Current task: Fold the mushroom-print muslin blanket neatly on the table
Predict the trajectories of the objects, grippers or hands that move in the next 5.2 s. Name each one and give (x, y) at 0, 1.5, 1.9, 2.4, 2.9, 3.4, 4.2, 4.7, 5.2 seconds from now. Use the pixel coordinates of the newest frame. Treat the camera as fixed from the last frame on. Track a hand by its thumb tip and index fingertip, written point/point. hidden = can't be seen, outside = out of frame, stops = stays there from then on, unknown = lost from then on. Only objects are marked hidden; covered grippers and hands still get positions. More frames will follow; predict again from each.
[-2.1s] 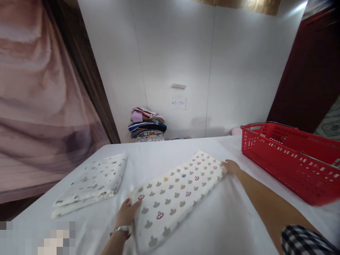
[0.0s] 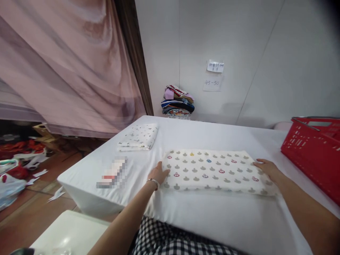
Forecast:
left hand: (167, 170)/(160, 163) (183, 153)/(184, 153) (186, 148)/(184, 152) (185, 150)/(183, 152) (181, 149)/(182, 150) unknown
right hand: (253, 161)/(254, 159) (206, 153)/(203, 151) (204, 150)/(204, 152) (203, 149)/(203, 151) (203, 149)/(201, 149) (194, 157)/(194, 149) (233, 155)/(235, 149) (232, 154)/(234, 149) (227, 162)/(227, 156)

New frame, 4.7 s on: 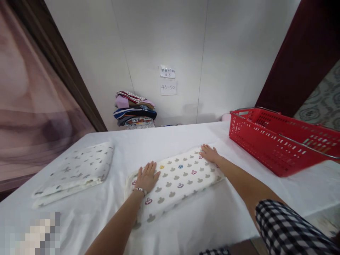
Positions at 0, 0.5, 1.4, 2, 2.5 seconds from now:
left hand: (159, 172)/(156, 163) (161, 175)/(157, 165) (153, 222)/(154, 202) (139, 221)/(150, 202) (129, 232)/(137, 209)
right hand: (200, 153)/(200, 147) (197, 163)/(196, 156) (197, 190)/(191, 177) (171, 215)/(160, 201) (163, 213)/(155, 204)

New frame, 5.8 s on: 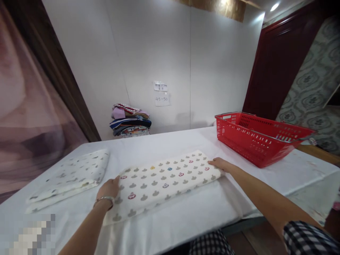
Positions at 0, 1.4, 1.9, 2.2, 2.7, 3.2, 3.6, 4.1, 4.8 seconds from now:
left hand: (119, 179)/(118, 186) (129, 169)/(122, 176) (127, 168)/(121, 176) (129, 172)/(120, 174) (128, 173)/(119, 175) (126, 172)/(121, 177) (131, 172)/(125, 168) (139, 175)/(135, 170) (136, 197)/(134, 187)
right hand: (208, 162)/(211, 165) (197, 150)/(198, 151) (197, 151)/(198, 150) (198, 153)/(197, 152) (198, 152)/(198, 152) (198, 152)/(198, 150) (195, 153)/(193, 148) (188, 160)/(188, 155) (198, 173)/(196, 168)

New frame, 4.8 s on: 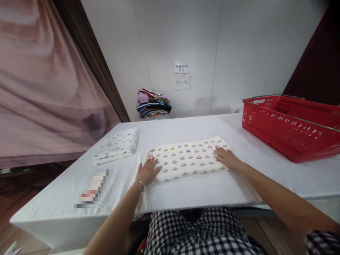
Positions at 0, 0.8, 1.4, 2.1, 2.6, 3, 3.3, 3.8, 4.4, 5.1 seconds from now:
left hand: (159, 166)/(158, 159) (176, 176)/(182, 167) (159, 177)/(165, 169) (161, 155)/(156, 149) (160, 153)/(153, 148) stops
right hand: (215, 156)/(213, 151) (186, 174)/(179, 169) (179, 178)/(173, 171) (170, 184)/(167, 172) (193, 159)/(191, 151) (216, 150)/(216, 145) (219, 137)/(219, 136) (218, 138)/(219, 140) stops

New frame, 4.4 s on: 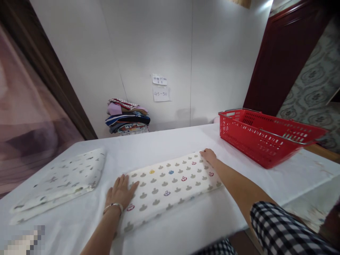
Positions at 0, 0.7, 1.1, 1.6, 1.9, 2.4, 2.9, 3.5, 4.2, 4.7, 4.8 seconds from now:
mushroom-print muslin blanket: (169, 186) (169, 185) (169, 185) (169, 186) (171, 186) (177, 185) (177, 185) (175, 185) (172, 176) stops
left hand: (136, 183)/(127, 176) (136, 182)/(126, 175) (136, 182)/(127, 175) (136, 182)/(127, 175) (137, 183)/(128, 177) (138, 185)/(130, 178) (122, 183)/(115, 188) (127, 179)/(117, 179) (128, 168)/(121, 167) (139, 184)/(135, 176) (138, 184)/(135, 176)
right hand: (201, 152)/(203, 153) (202, 153)/(202, 154) (201, 152)/(201, 151) (203, 150)/(202, 152) (204, 151)/(203, 152) (198, 156)/(197, 151) (193, 167)/(191, 161) (198, 156)/(195, 152) (197, 149)/(195, 147) (183, 167)/(181, 162) (185, 168)/(183, 163)

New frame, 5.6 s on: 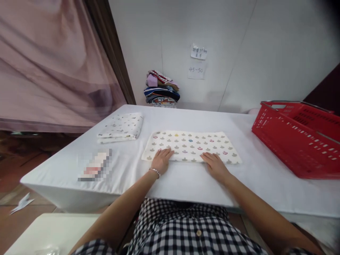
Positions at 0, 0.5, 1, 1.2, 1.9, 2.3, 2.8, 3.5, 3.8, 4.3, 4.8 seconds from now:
left hand: (165, 161)/(174, 152) (150, 158)/(160, 149) (150, 157)/(158, 149) (151, 156)/(155, 149) (151, 157)/(154, 150) (150, 159)/(155, 151) (154, 146)/(155, 143) (159, 135)/(156, 133) (153, 134)/(150, 136) (155, 132)/(152, 131) (168, 135)/(164, 130)
right hand: (208, 164)/(200, 156) (212, 162)/(205, 155) (242, 158)/(239, 156) (241, 156)/(238, 157) (239, 156)/(236, 158) (221, 149)/(220, 145) (212, 153)/(212, 148) stops

